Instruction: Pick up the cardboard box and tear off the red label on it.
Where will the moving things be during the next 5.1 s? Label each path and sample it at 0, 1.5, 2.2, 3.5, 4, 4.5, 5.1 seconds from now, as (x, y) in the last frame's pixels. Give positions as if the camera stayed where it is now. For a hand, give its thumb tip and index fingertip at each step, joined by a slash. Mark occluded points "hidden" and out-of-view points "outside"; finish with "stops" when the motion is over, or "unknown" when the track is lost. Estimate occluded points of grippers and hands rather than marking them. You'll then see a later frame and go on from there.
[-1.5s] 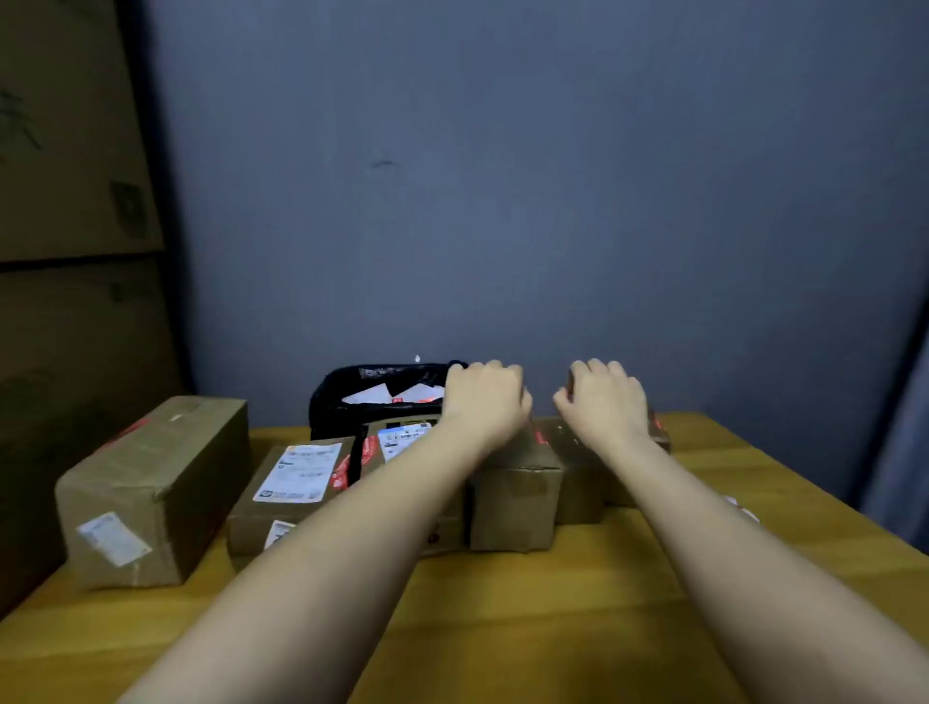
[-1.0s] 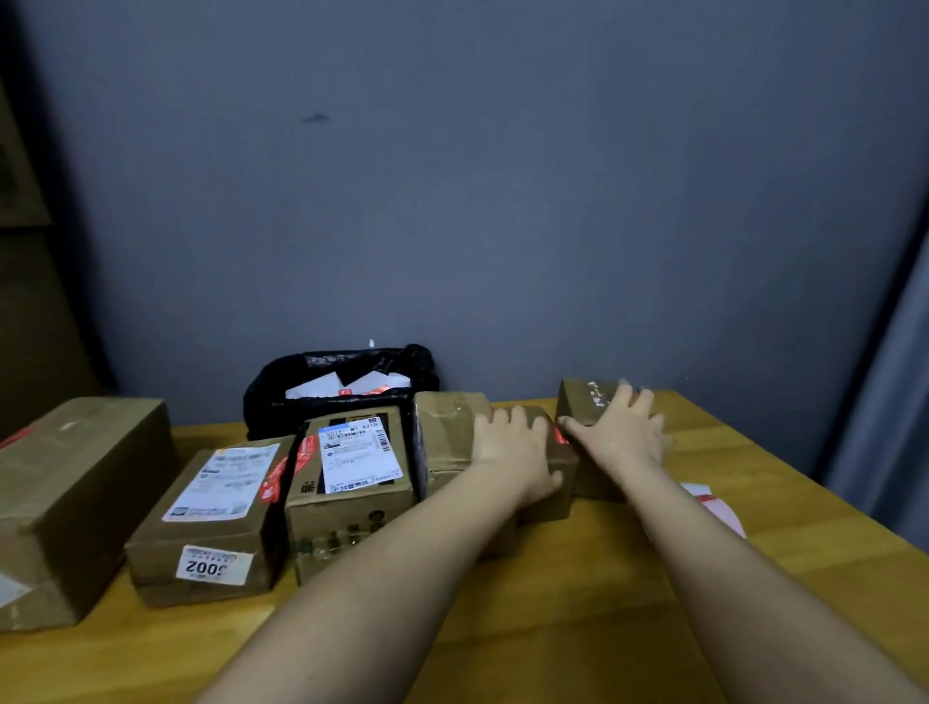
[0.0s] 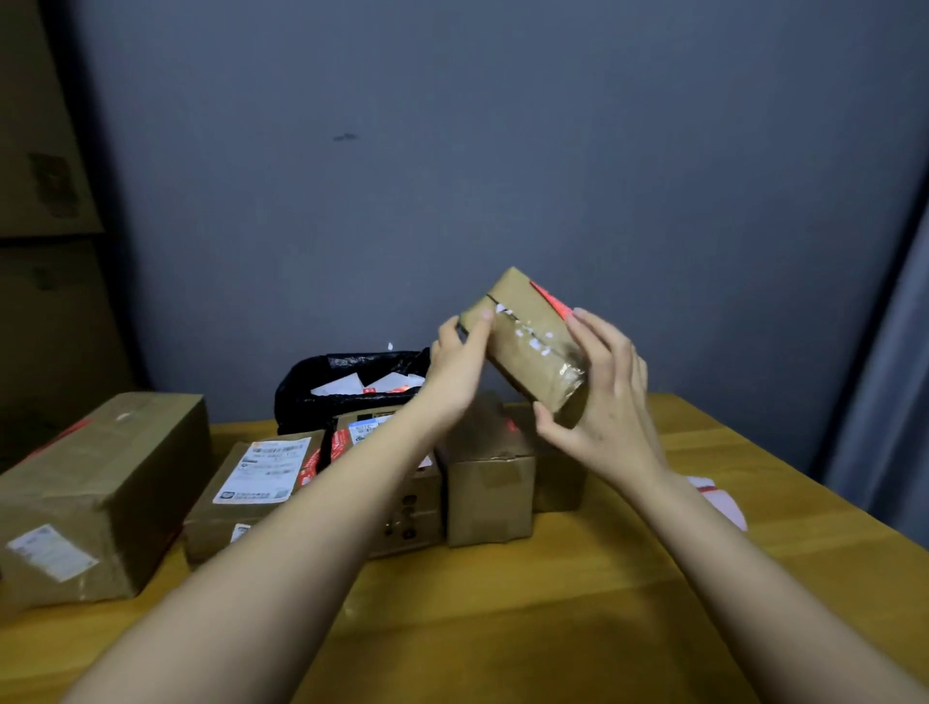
small cardboard box with white shipping label: (525, 343) (362, 401) (365, 423) (350, 416) (366, 412) (371, 415) (338, 414)
red label strip: (553, 302) (378, 446) (379, 461) (375, 461) (374, 451) (392, 455) (380, 461)
left hand: (500, 296)/(475, 318) (316, 439)/(301, 403) (323, 464)/(314, 425) (325, 471)/(275, 427) (320, 466)/(320, 430) (338, 475)/(325, 433) (326, 468)/(269, 425)
right hand: (537, 401)/(574, 313) (429, 445)/(430, 423) (431, 452)/(436, 437) (429, 455)/(426, 449) (429, 454)/(443, 436) (445, 441)/(446, 440) (417, 454)/(424, 465)

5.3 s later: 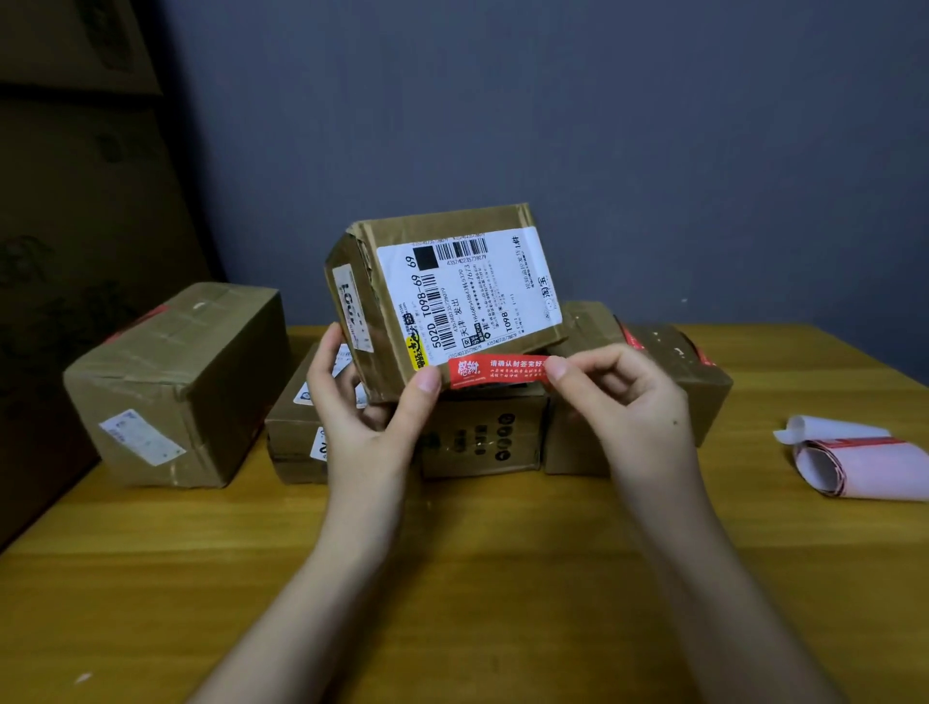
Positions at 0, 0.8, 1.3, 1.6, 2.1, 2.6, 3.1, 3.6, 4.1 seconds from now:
small cardboard box with white shipping label: (444, 300) (434, 301) (431, 303) (431, 306) (467, 309) (547, 366) (641, 443) (598, 518) (573, 514)
red label strip: (501, 370) (500, 369) (502, 377) (508, 380) (539, 349) (592, 260) (669, 289) (612, 392) (582, 407)
creased red label strip: hidden hidden hidden hidden hidden hidden hidden (572, 614) (553, 611)
left hand: (437, 377)/(349, 315) (433, 375)/(340, 318) (438, 378)/(338, 318) (441, 376)/(337, 319) (370, 344)/(365, 310) (489, 382)/(429, 222) (554, 430)/(494, 300) (540, 443)/(502, 399) (496, 425)/(470, 387)
right hand: (546, 366)/(554, 372) (538, 364)/(544, 366) (540, 372)/(547, 378) (549, 374)/(549, 378) (571, 343)/(574, 346) (681, 315)/(620, 275) (819, 369)/(704, 328) (717, 424)/(631, 395) (641, 407)/(607, 405)

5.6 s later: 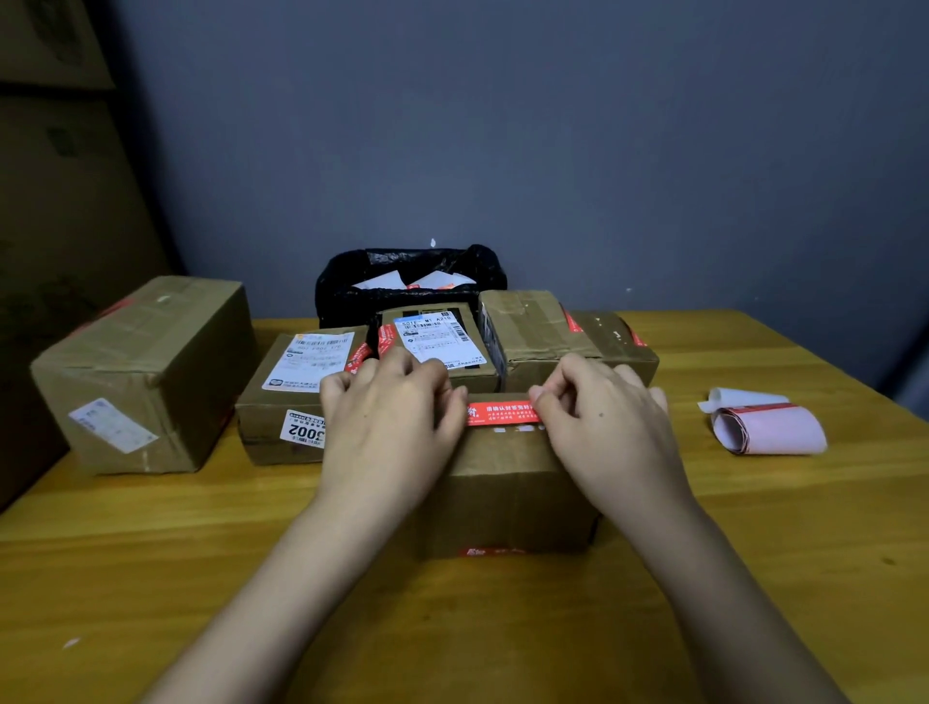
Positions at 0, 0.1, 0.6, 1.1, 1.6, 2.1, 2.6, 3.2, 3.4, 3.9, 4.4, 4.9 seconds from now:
small cardboard box with white shipping label: (501, 479) (501, 479) (501, 479) (501, 479) (501, 479) (501, 479) (501, 479) (501, 479) (501, 479) (514, 478) (515, 379) (501, 359)
creased red label strip: (493, 552) (493, 552) (493, 552) (493, 552) (493, 552) (493, 552) (493, 552) (493, 552) (493, 552) (503, 552) (519, 421) (519, 328)
left hand: (461, 378)/(442, 396) (460, 378)/(439, 389) (462, 385)/(436, 388) (465, 388)/(435, 392) (464, 386)/(432, 391) (519, 491)/(493, 379) (499, 493)/(460, 392) (502, 465)/(456, 351) (497, 462)/(456, 356) (481, 475)/(454, 381) (440, 323)/(412, 314) (434, 378)/(400, 296)
right hand: (532, 373)/(546, 396) (530, 374)/(545, 395) (526, 381)/(540, 389) (524, 389)/(543, 401) (527, 387)/(544, 382) (514, 477)/(506, 388) (483, 472)/(519, 369) (494, 453)/(540, 360) (505, 456)/(536, 362) (529, 452)/(530, 388) (574, 358)/(577, 315) (597, 278)/(535, 310)

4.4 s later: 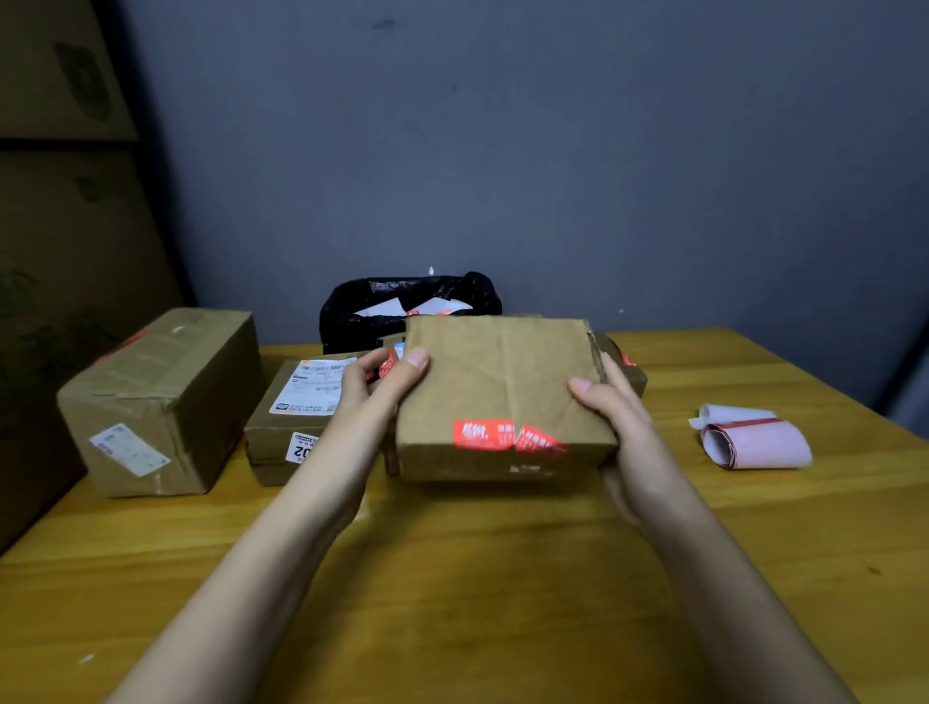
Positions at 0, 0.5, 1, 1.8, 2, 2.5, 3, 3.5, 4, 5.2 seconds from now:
small cardboard box with white shipping label: (502, 398) (488, 380) (433, 305) (450, 283) (450, 283) (452, 285) (454, 288) (453, 290) (450, 293) (446, 313)
creased red label strip: (508, 437) (505, 352) (444, 249) (467, 239) (466, 236) (471, 243) (480, 247) (471, 248) (470, 252) (468, 273)
left hand: (433, 348)/(409, 340) (427, 398)/(397, 324) (374, 306)/(365, 276) (402, 280)/(372, 247) (391, 277)/(372, 250) (402, 280)/(369, 244) (401, 279)/(380, 250) (399, 274)/(380, 259) (398, 276)/(376, 259) (403, 286)/(387, 273)
right hand: (557, 378)/(560, 338) (576, 304)/(521, 334) (509, 271)/(521, 224) (498, 257)/(500, 239) (505, 248)/(508, 236) (498, 253)/(511, 237) (508, 256)/(532, 272) (494, 273)/(517, 256) (506, 261)/(514, 266) (501, 283)/(506, 290)

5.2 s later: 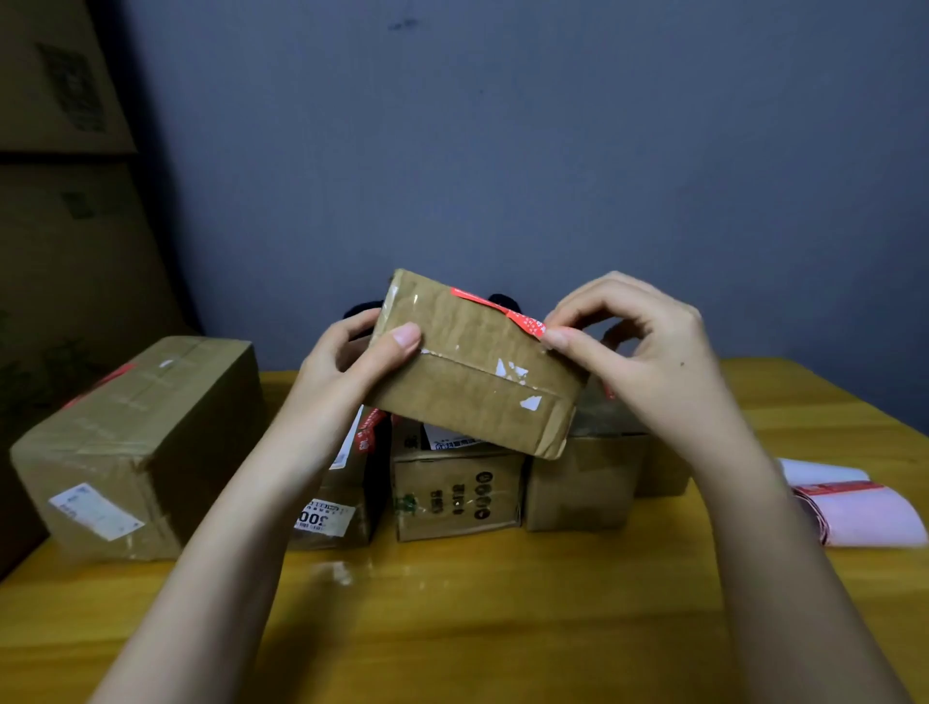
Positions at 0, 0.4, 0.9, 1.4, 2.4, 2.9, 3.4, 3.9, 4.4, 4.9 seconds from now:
small cardboard box with white shipping label: (476, 364) (477, 353) (474, 355) (471, 341) (425, 298) (448, 307) (446, 305) (443, 307) (441, 302) (435, 295)
creased red label strip: (504, 312) (499, 296) (495, 297) (492, 284) (477, 279) (499, 292) (501, 293) (503, 297) (524, 311) (524, 307)
left hand: (421, 330)/(402, 307) (415, 327)/(406, 311) (412, 326)/(401, 308) (391, 313)/(388, 313) (421, 354)/(309, 274) (440, 366)/(339, 274) (439, 368)/(337, 275) (440, 368)/(334, 273) (459, 386)/(330, 270) (461, 381)/(330, 270)
right hand: (545, 325)/(551, 333) (542, 327)/(549, 318) (559, 301)/(561, 308) (536, 325)/(552, 289) (549, 307)/(532, 266) (553, 290)/(547, 286) (553, 288)/(549, 287) (553, 293)/(559, 286) (556, 296)/(565, 278) (541, 293)/(546, 290)

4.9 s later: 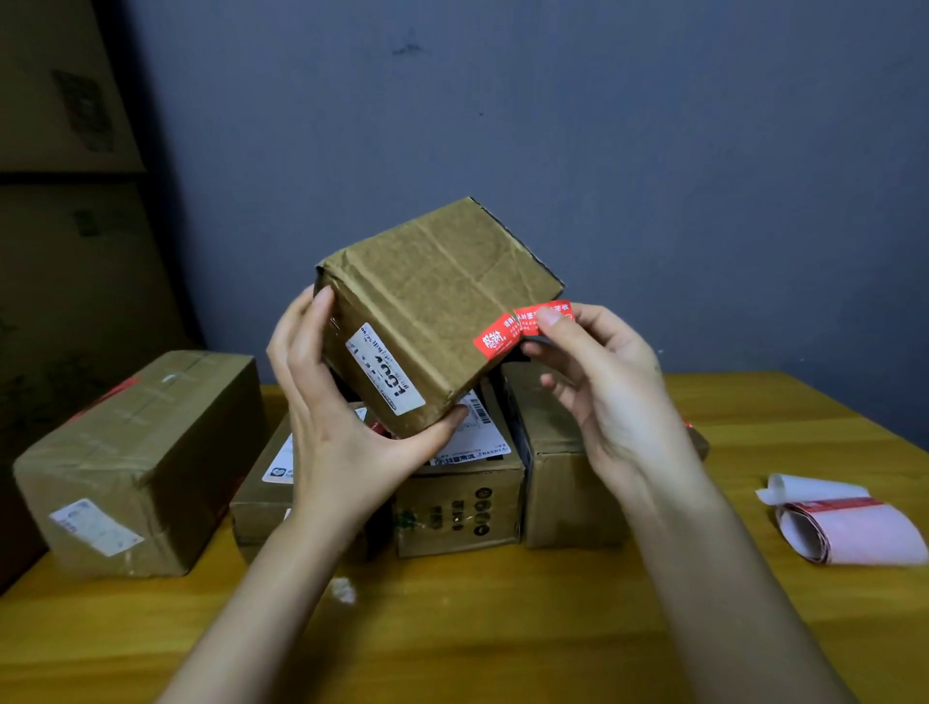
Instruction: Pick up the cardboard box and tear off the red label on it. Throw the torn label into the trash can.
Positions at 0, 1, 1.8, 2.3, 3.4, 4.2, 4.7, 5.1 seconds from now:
small cardboard box with white shipping label: (436, 314) (441, 319) (433, 318) (442, 326) (513, 604) (502, 623) stops
creased red label strip: (523, 325) (528, 322) (529, 310) (578, 285) (571, 440) (549, 420) (534, 355) (516, 359)
left hand: (460, 398)/(333, 289) (464, 403)/(340, 290) (460, 396)/(327, 289) (454, 383)/(337, 287) (425, 506)/(431, 493) (524, 416)/(520, 388) (518, 375)/(518, 349) (511, 355)/(507, 354)
right hand: (539, 312)/(544, 309) (543, 304)/(565, 300) (512, 314)/(559, 298) (569, 293)/(621, 265) (569, 443)/(597, 415) (564, 400)/(581, 394) (543, 350)/(550, 338) (527, 335)/(535, 327)

